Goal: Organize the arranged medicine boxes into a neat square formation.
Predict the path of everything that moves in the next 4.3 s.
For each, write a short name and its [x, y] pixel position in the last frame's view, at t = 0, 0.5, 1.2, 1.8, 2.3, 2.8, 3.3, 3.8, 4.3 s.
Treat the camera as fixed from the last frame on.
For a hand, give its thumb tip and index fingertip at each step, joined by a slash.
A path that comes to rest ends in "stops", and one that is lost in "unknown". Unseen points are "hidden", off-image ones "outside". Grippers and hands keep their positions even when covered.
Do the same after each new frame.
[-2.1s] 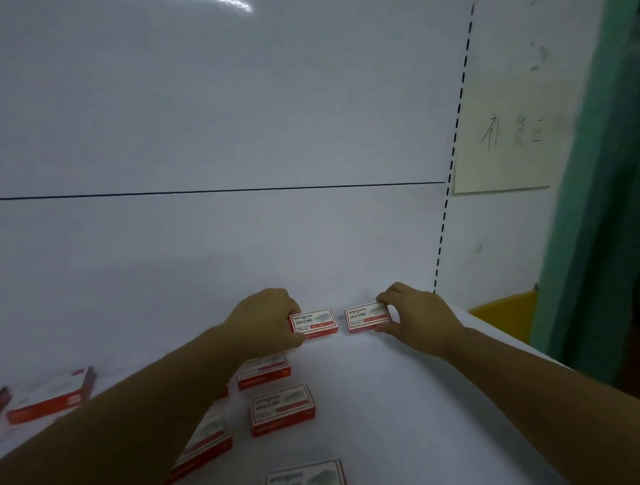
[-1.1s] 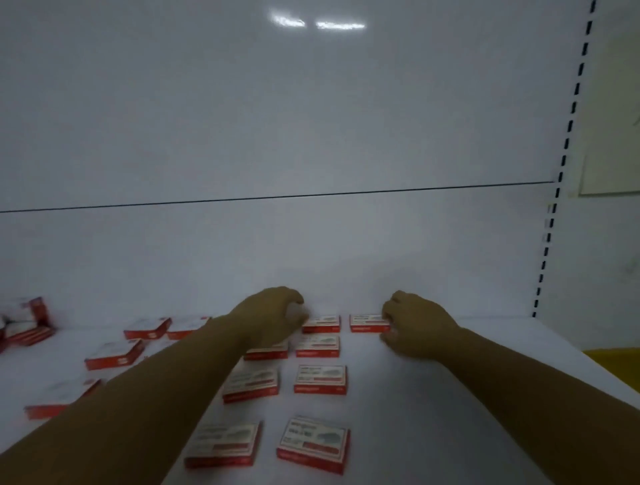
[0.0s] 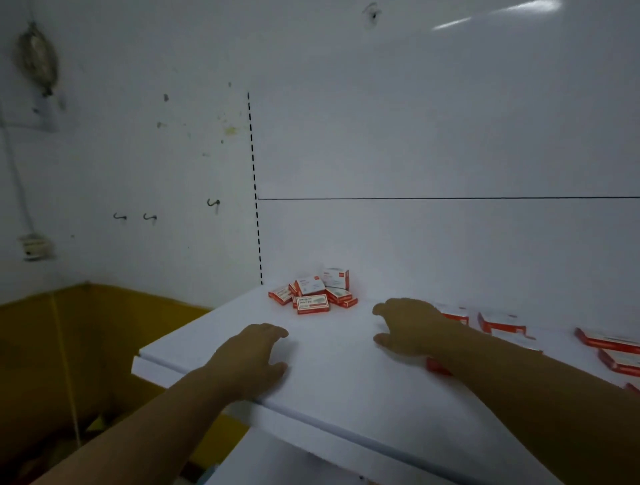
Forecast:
red and white staple box: [312, 304] [312, 304] [282, 303] [299, 302] [546, 335] outside outside outside outside
red and white staple box: hidden hidden [332, 326] [374, 306] outside outside outside outside hidden
left hand: [291, 358]/[290, 325] [303, 312]/[305, 287] [274, 312]/[279, 294] [291, 313]/[296, 292] [536, 351]/[530, 314] outside outside outside outside
right hand: [370, 332]/[371, 306] [330, 300]/[335, 286] [334, 312]/[340, 323] [370, 316]/[373, 285] outside outside outside outside outside

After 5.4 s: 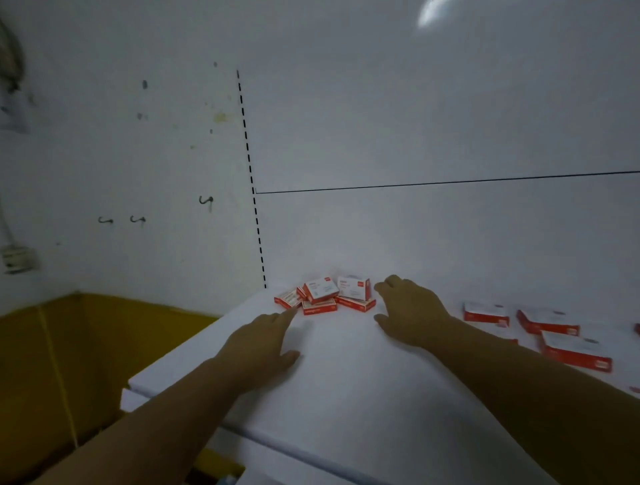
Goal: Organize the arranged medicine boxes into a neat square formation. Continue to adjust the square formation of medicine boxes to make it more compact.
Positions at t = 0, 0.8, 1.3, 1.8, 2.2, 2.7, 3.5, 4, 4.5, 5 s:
white box with red sides: [320, 289] [321, 290] [340, 293] [391, 338] [498, 393] [518, 426] stops
white box with red sides: [353, 287] [348, 286] [394, 279] [472, 335] [632, 394] outside stops
red and white staple box: hidden hidden hidden [312, 289] [312, 289] [312, 289] [310, 287] [330, 287] outside outside
red and white staple box: hidden hidden hidden [357, 298] [357, 298] [357, 298] [364, 302] [392, 297] outside outside
left hand: [303, 346]/[297, 299] [323, 296]/[311, 281] [332, 303]/[329, 275] [379, 354]/[378, 311] [486, 407]/[490, 361] [462, 381]/[445, 346] [313, 293]/[301, 280] [331, 298]/[326, 286] outside outside
right hand: [372, 311]/[373, 283] [342, 294]/[355, 279] [399, 288]/[401, 261] [480, 356]/[486, 315] outside/[639, 361] [597, 374]/[602, 340] [355, 305]/[361, 299] [394, 301]/[394, 284] outside outside

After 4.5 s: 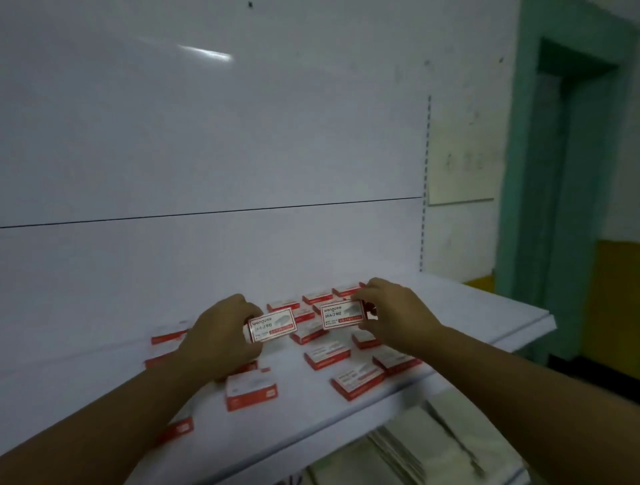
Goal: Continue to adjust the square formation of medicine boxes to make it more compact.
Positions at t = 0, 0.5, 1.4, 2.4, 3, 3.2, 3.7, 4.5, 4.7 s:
red and white staple box: [272, 325] [357, 285] [379, 307] stops
red and white staple box: [343, 314] [422, 273] [403, 299] hidden hidden hidden hidden [406, 298] [406, 298]
red and white staple box: hidden hidden hidden outside outside outside outside [7, 396] [120, 375]
red and white staple box: outside outside outside outside outside outside outside [126, 357] [212, 344]
left hand: [269, 338]/[265, 315] [357, 292]/[349, 276] [377, 312]/[369, 307] [138, 388]/[95, 351] outside outside outside outside [114, 396]/[114, 363]
right hand: [354, 321]/[347, 294] [430, 283]/[428, 263] [413, 299]/[410, 289] [229, 365]/[214, 320] [6, 437]/outside outside outside [142, 365]/[142, 329] [225, 346]/[220, 312]

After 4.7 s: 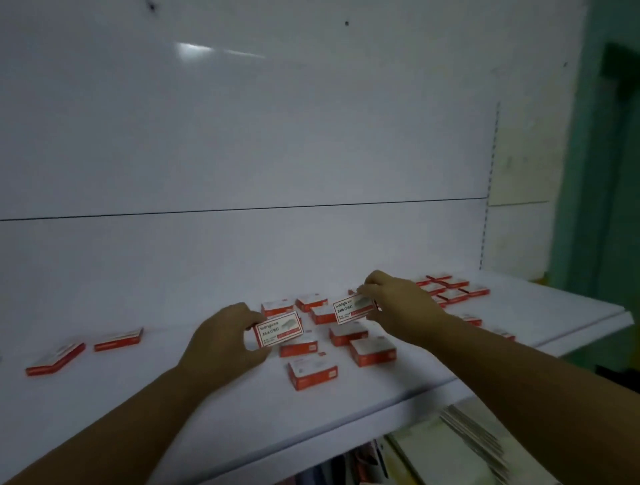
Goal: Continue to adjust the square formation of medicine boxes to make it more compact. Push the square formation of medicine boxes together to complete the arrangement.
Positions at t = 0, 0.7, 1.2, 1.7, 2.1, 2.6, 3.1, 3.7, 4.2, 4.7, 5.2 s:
red and white staple box: [278, 329] [498, 295] [481, 289] [478, 307] [493, 302] hidden hidden hidden hidden hidden hidden
red and white staple box: [354, 308] [561, 291] [520, 297] [489, 306] [484, 305] [494, 304] stops
red and white staple box: [55, 358] [55, 358] [55, 358] [55, 358] [55, 358] [55, 358] [55, 358] [55, 358] [69, 356] [86, 350] [153, 335]
red and white staple box: [118, 340] [118, 340] [118, 340] [118, 340] [118, 340] [118, 340] [118, 340] [118, 340] [131, 339] [146, 339] [226, 319]
left hand: [278, 344]/[269, 321] [506, 304]/[485, 282] [484, 293]/[471, 284] [479, 310]/[464, 300] [495, 302]/[479, 297] [396, 319]/[362, 298] [208, 407]/[167, 372] [69, 395]/[46, 370] [79, 355]/[45, 361] [66, 356]/[55, 352] [132, 353]/[132, 325]
right hand: [360, 311]/[351, 284] [583, 296]/[570, 274] [532, 296]/[522, 280] [508, 303]/[498, 291] [503, 298]/[500, 289] [454, 298]/[438, 284] [276, 375]/[256, 342] [133, 341]/[134, 325] [125, 339]/[126, 330] [133, 347]/[147, 333] [223, 331]/[227, 299]

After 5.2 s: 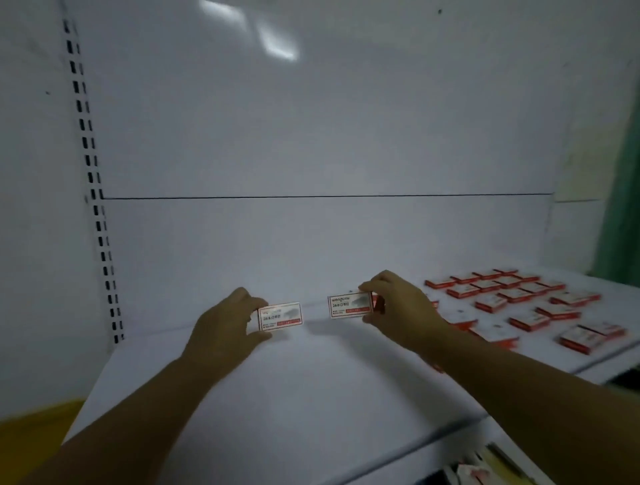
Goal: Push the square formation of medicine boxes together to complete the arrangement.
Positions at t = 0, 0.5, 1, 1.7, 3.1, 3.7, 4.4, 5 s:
red and white staple box: [280, 317] [538, 294] outside [618, 306] hidden hidden hidden hidden
red and white staple box: [350, 304] outside outside outside hidden hidden hidden hidden
white box with red sides: [370, 295] [370, 295] [370, 295] hidden [386, 291] [376, 292] [385, 286] [385, 286]
white box with red sides: [386, 309] [386, 309] [386, 309] [386, 309] [386, 309] [386, 309] [385, 301] [407, 290]
white box with red sides: [425, 302] [425, 302] [425, 302] [425, 302] [425, 302] [425, 302] [407, 298] [428, 287]
left hand: [272, 333]/[267, 307] [540, 312]/[520, 275] outside/[634, 279] [620, 311]/[598, 300] [391, 289]/[382, 297] [380, 292]/[365, 289] [383, 306]/[372, 300] [410, 300]/[402, 289]
right hand: [360, 315]/[357, 284] outside outside outside [423, 291]/[413, 286] [396, 287]/[391, 293] [407, 302]/[396, 292] [442, 299]/[429, 293]

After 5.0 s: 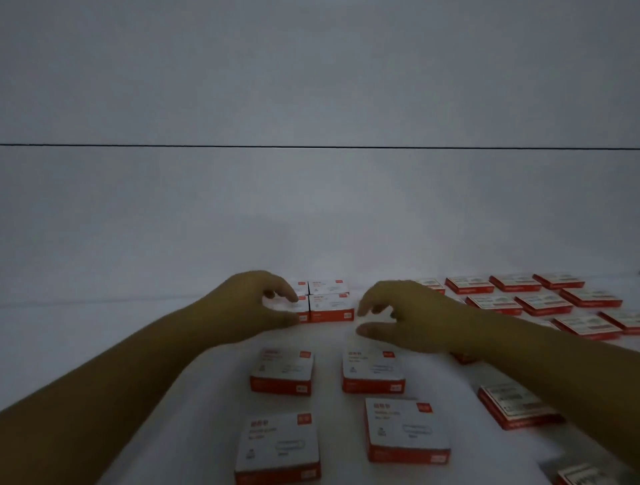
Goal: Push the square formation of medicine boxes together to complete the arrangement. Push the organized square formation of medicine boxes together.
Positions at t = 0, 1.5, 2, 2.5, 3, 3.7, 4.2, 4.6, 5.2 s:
white box with red sides: [278, 447] [284, 440] [289, 352] [290, 354] [288, 355] [372, 337] stops
white box with red sides: [406, 430] [404, 433] [346, 348] [346, 351] [344, 352] [334, 351] [326, 350] stops
white box with red sides: [282, 371] [282, 371] [282, 371] [292, 323] stops
white box with red sides: [373, 370] [373, 370] [373, 370] [334, 320] stops
red and white staple box: [470, 285] [470, 285] [470, 285] [470, 285] [470, 285] [470, 285] [469, 285] [453, 285] [456, 284]
red and white staple box: [446, 310] [446, 310] [446, 310] [446, 310] [446, 310] [446, 310] [446, 310] [446, 310] [432, 304]
red and white staple box: [494, 305] [494, 305] [494, 305] [494, 305] [494, 305] [494, 305] [494, 305] [494, 305] [469, 301]
left hand: [302, 319]/[301, 299] outside/[306, 435] [301, 367]/[297, 320] [290, 289]/[284, 281] [286, 282]/[277, 276] [372, 298]/[385, 288] [421, 287]/[417, 288] [449, 308]/[411, 283] [431, 308]/[414, 290]
right hand: [353, 327]/[349, 310] [391, 453]/[350, 410] [338, 359]/[319, 328] [321, 305]/[327, 294] [320, 301]/[326, 294] [486, 278]/[479, 282] [470, 284]/[473, 285] [455, 284]/[449, 290] [474, 307]/[461, 284]

